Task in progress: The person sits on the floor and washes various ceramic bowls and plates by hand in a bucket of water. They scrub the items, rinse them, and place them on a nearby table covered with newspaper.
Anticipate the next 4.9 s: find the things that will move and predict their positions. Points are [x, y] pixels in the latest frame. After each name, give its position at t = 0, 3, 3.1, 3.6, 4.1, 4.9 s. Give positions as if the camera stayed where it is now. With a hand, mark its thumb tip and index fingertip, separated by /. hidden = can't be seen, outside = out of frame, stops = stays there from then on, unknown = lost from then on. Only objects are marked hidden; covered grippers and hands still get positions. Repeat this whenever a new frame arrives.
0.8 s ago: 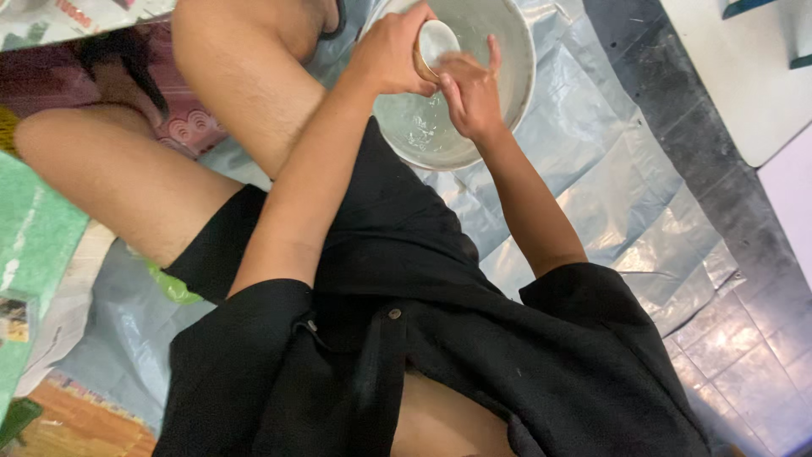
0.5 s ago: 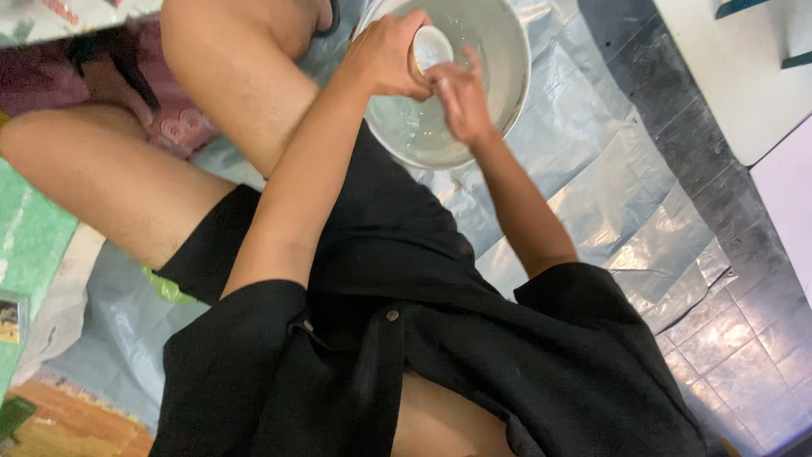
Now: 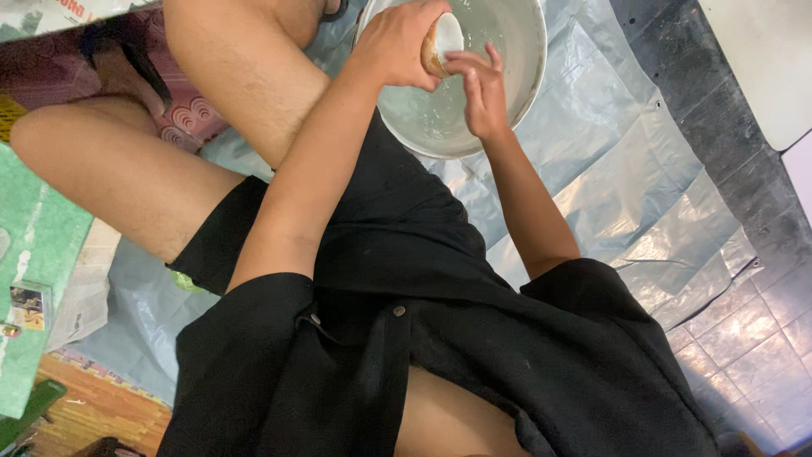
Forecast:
small brown cup with white interior: [441, 44] outside outside hidden hidden hidden
amber ceramic bowl: hidden hidden outside [457, 57] [483, 35] [459, 55]
left hand: [435, 80]/[446, 13] outside [171, 2]/outside [423, 23]/outside [445, 33]/outside [421, 46]/[428, 28]
right hand: [471, 69]/[445, 70] outside outside [455, 78]/[454, 52] [493, 50]/[548, 39] [477, 53]/[477, 31]

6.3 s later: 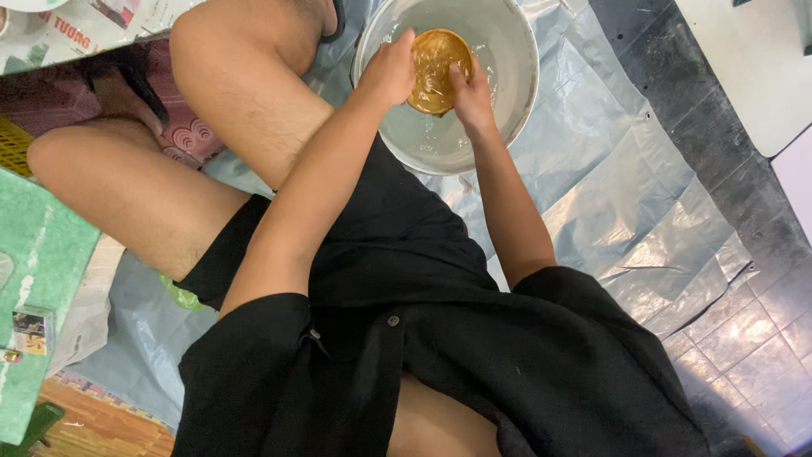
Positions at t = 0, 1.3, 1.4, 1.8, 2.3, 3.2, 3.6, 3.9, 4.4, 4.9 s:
amber ceramic bowl: [439, 72] [436, 59] [437, 56] [445, 58] [446, 65] [431, 40] [425, 53] [426, 54] [435, 71] [441, 62]
left hand: [412, 60]/[408, 40] [412, 71]/[404, 51] [418, 67]/[402, 44] [422, 47]/[426, 19] [420, 59]/[423, 23] [401, 60]/[409, 34] [409, 58]/[393, 18] [397, 46]/[399, 18] [408, 71]/[410, 35] [413, 66]/[421, 21]
right hand: [454, 64]/[457, 51] [454, 55]/[449, 44] [454, 53]/[449, 44] [468, 48]/[463, 49] [464, 56]/[462, 49] [460, 46]/[455, 16] [443, 54]/[441, 40] [441, 54]/[447, 34] [448, 69]/[452, 48] [470, 61]/[467, 26]

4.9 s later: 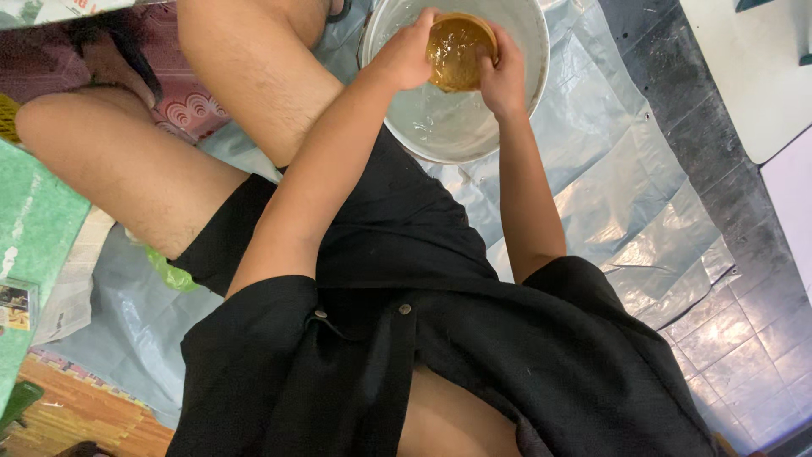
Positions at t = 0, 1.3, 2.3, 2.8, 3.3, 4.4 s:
amber ceramic bowl: [459, 52] outside outside outside outside hidden
left hand: [424, 58]/[435, 13] [424, 22]/outside outside outside outside [435, 52]/outside
right hand: [482, 56]/[481, 20] [496, 17]/outside outside unknown

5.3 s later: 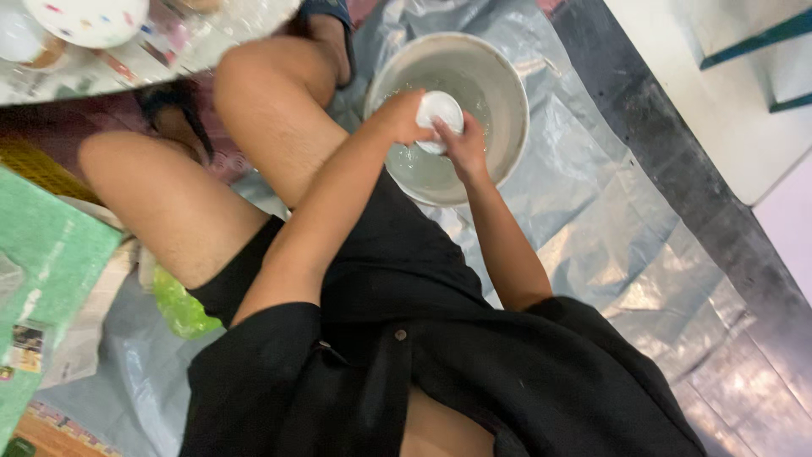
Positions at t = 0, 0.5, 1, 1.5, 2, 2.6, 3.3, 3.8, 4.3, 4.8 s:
small white dish with blue pattern: [438, 121] [447, 115] [447, 96] [444, 112] [460, 104] [470, 93] [440, 110] [457, 96] [456, 92] [468, 81]
left hand: [432, 134]/[420, 99] [440, 113]/[436, 97] [418, 125]/[424, 97] [427, 119]/[415, 87] [448, 103]/[452, 81] [429, 125]/[436, 94] [421, 116]/[414, 90] [448, 86]/[443, 74] [442, 97]/[441, 55] [410, 113]/[421, 84]
right hand: [438, 120]/[439, 116] [453, 116]/[455, 107] [456, 99]/[455, 89] [455, 107]/[450, 100] [474, 93]/[467, 82] [487, 96]/[474, 79] [449, 108]/[441, 100] [475, 80]/[461, 79] [470, 79]/[465, 70] [488, 89]/[480, 75]

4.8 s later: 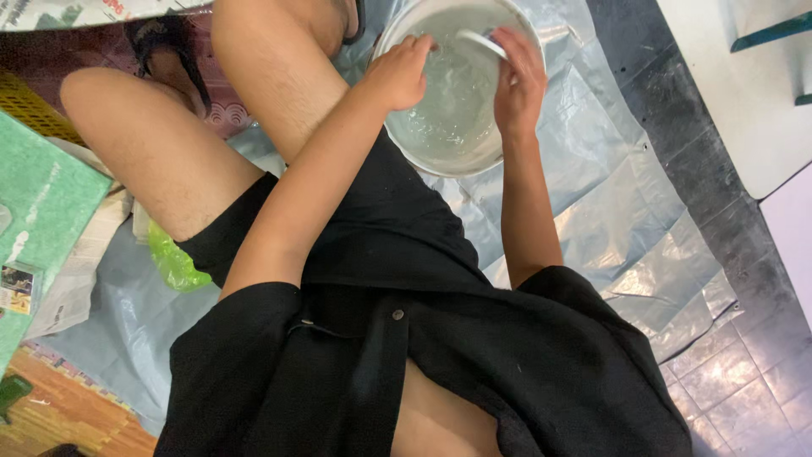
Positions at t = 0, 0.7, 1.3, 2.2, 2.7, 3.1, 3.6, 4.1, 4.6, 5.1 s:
small white dish with blue pattern: [483, 44] outside outside outside outside outside hidden hidden hidden hidden
small white bowl with blue-patterned exterior: hidden hidden outside outside outside outside [475, 87] [458, 104] [470, 91] [481, 94]
left hand: [417, 76]/[431, 45] outside outside outside outside outside [450, 95]/[446, 62] [442, 94]/[443, 80] [460, 99]/[446, 64] [469, 100]/[471, 70]
right hand: [505, 55]/[497, 37] outside outside outside outside [403, 45]/[409, 40] [486, 81]/[485, 78] [467, 89]/[468, 84] [487, 85]/[481, 76] [494, 93]/[493, 76]

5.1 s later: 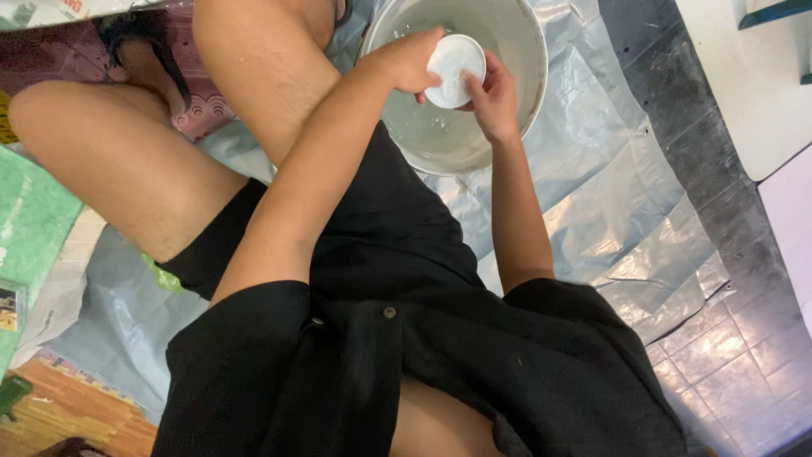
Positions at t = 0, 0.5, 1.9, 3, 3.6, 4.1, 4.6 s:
small white bowl with blue-patterned exterior: [454, 71] [465, 47] [458, 55] [440, 68] [456, 50] [466, 59] [479, 47]
left hand: [441, 78]/[443, 44] [410, 68]/[421, 36] [454, 59]/[454, 25] [414, 65]/[427, 26] [450, 57]/[443, 11] [458, 56]/[459, 26] [415, 75]/[434, 24]
right hand: [468, 69]/[467, 51] [479, 47]/[475, 30] [466, 51]/[463, 41] [453, 64]/[452, 49] [463, 43]/[465, 38] [476, 45]/[469, 46] [500, 59]/[491, 35]

